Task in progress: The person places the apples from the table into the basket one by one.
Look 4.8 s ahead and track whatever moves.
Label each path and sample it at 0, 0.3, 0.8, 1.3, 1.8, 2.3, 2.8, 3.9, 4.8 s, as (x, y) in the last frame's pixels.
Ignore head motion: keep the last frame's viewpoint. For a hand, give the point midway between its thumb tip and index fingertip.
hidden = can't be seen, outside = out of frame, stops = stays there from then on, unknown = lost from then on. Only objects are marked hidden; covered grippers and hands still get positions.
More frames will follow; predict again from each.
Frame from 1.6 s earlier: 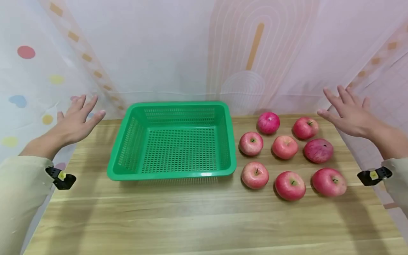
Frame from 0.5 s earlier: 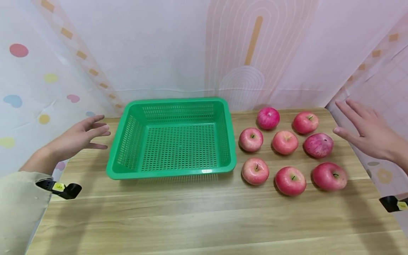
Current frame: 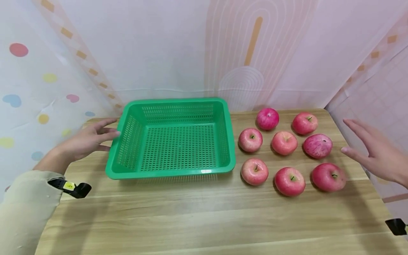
red apple with green stem: (328, 177) (328, 177) (328, 177) (328, 177) (328, 177) (328, 177) (327, 176) (328, 175) (330, 165)
right hand: (331, 132) (337, 139) (341, 152) (329, 162) (320, 166) (311, 166) (308, 168) (309, 167) (310, 157)

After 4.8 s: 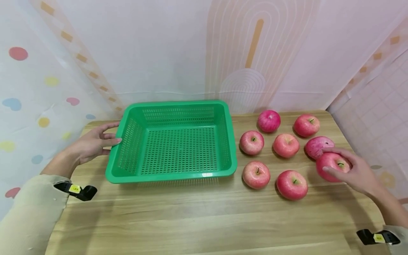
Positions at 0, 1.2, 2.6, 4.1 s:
red apple with green stem: (333, 167) (317, 145) (287, 127) (251, 107)
right hand: (313, 159) (295, 140) (265, 123) (231, 103)

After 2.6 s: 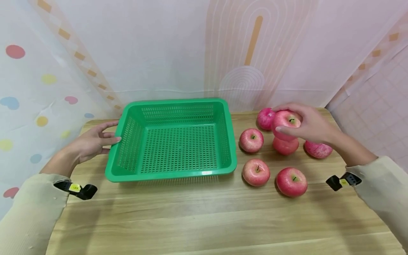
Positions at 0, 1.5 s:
red apple with green stem: (286, 125) (251, 105)
right hand: (264, 121) (231, 101)

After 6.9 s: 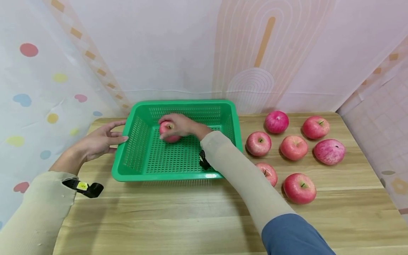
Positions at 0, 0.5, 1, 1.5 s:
right hand: (151, 131) (150, 130) (149, 126) (149, 118)

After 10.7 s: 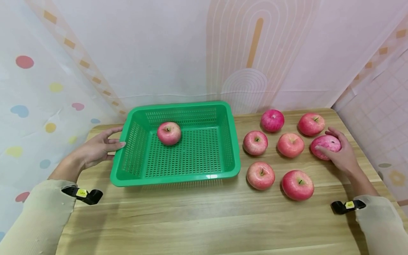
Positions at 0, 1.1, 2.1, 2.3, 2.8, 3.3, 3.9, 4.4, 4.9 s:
large mottled pink apple: (326, 147) (327, 147) (335, 143) (336, 141) (336, 137) (335, 134) (330, 129) (323, 126) (314, 122)
right hand: (312, 136) (310, 138) (317, 134) (318, 133) (317, 130) (316, 127) (311, 123) (302, 120) (295, 117)

